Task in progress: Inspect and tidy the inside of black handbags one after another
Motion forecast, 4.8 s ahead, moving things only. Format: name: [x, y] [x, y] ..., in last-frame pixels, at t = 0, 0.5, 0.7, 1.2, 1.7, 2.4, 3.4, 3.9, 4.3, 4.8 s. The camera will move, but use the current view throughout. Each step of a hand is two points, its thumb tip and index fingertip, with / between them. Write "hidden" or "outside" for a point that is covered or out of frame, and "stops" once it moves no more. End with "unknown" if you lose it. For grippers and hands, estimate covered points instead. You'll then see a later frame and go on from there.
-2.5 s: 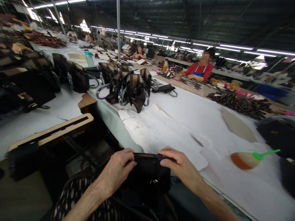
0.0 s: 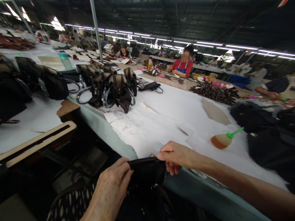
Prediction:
black handbag with gold hardware: [145, 189] [147, 192] [148, 192] [145, 192] [144, 192] [139, 181] [138, 179] [139, 178] [138, 179] [138, 182]
left hand: [129, 168]/[131, 178] [130, 169]/[133, 179] [131, 169]/[134, 179] [130, 168]/[133, 179] [129, 167]/[132, 178] [126, 158]/[126, 164] [124, 154]/[120, 158] stops
right hand: [158, 156]/[165, 165] [162, 162]/[171, 171] [168, 165]/[173, 175] [176, 155]/[174, 160] [166, 164]/[165, 163] [151, 152]/[157, 161] [150, 152]/[154, 160] [147, 153]/[146, 154] [145, 153]/[151, 159] [136, 155]/[139, 158]

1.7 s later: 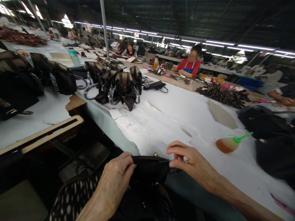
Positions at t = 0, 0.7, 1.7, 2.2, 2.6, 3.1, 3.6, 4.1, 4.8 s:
black handbag with gold hardware: [147, 187] [142, 177] [141, 175] [142, 174] [141, 175] [141, 177] [143, 176] [122, 179] [144, 180]
left hand: [132, 162]/[135, 173] [130, 153]/[129, 159] [128, 150]/[124, 154] [129, 150]/[125, 154] [129, 150]/[125, 154] [129, 152]/[125, 155] [125, 160]/[111, 136] [87, 159]/[100, 152] [108, 159]/[120, 149]
right hand: [170, 162]/[169, 162] [155, 150]/[160, 159] [154, 150]/[157, 158] [151, 151]/[150, 151] [148, 150]/[154, 157] [139, 152]/[142, 155] [136, 143]/[140, 148] [121, 145]/[127, 148] [143, 149]/[151, 153]

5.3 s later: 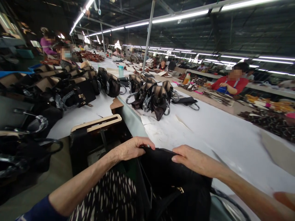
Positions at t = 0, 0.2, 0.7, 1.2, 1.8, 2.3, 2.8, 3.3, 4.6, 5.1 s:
black handbag with gold hardware: [173, 187] [172, 185] [172, 184] [175, 186] [175, 187] [172, 186] [168, 187] [171, 190] [160, 181] [161, 183]
left hand: [142, 154]/[155, 153] [146, 154]/[154, 153] [153, 152]/[154, 154] [151, 150]/[150, 153] [152, 149]/[150, 150] [154, 151]/[158, 153] [157, 153]/[161, 157] [157, 154]/[162, 158] [147, 159]/[156, 147] [148, 162]/[158, 151]
right hand: [174, 158]/[182, 164] [174, 157]/[181, 163] [173, 155]/[180, 162] [176, 157]/[183, 165] [175, 158]/[183, 166] [174, 160]/[183, 167] [170, 159]/[175, 164] [169, 158]/[173, 166] [165, 149]/[168, 155] [156, 151]/[156, 153]

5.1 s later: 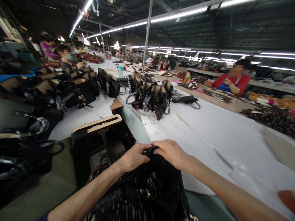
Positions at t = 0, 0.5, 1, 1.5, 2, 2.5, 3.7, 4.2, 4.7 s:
black handbag with gold hardware: [161, 183] [161, 182] [156, 172] [154, 195] [159, 200] [160, 198] [154, 207] [155, 203] [158, 202]
left hand: [148, 162]/[158, 151] [149, 163]/[148, 148] [127, 163]/[133, 158] [126, 177]/[135, 167] [139, 167]/[141, 172] [140, 167]/[142, 175] [139, 176]/[141, 184] [148, 176]/[149, 184] [151, 174]/[146, 180]
right hand: [157, 151]/[156, 153] [155, 146]/[158, 152] [154, 139]/[160, 141] [163, 166]/[171, 168] [168, 174]/[178, 176] [169, 178]/[177, 180] [162, 183]/[172, 192] [164, 180]/[174, 181] [161, 176]/[171, 179]

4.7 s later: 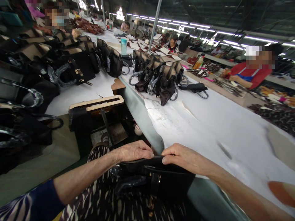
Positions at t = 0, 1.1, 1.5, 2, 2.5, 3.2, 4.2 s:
black handbag with gold hardware: [159, 184] [158, 181] [156, 178] stops
left hand: [154, 158]/[148, 163] [155, 155]/[148, 158] [149, 148]/[147, 157] [147, 152]/[137, 154] [150, 149]/[140, 153] [142, 149]/[143, 155] [136, 144]/[139, 153]
right hand: [164, 161]/[174, 164] [158, 157]/[168, 160] [157, 154]/[165, 158] [157, 154]/[166, 156] [152, 152]/[160, 154] [154, 152]/[161, 156] [149, 153]/[157, 156]

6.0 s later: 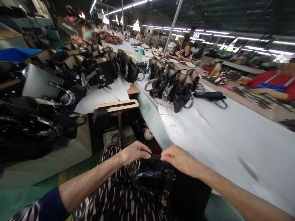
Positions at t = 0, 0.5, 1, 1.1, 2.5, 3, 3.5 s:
black handbag with gold hardware: [173, 189] [178, 190] [177, 191] [176, 191] [170, 156] [156, 176] [171, 173]
left hand: [152, 158]/[154, 159] [154, 159]/[155, 163] [172, 162]/[168, 167] [170, 161]/[166, 166] [144, 145]/[142, 131] [149, 146]/[157, 139] [150, 147]/[157, 146]
right hand: [165, 159]/[172, 165] [189, 164]/[201, 168] [185, 164]/[196, 172] [186, 163]/[194, 171] [178, 152]/[166, 147] unknown

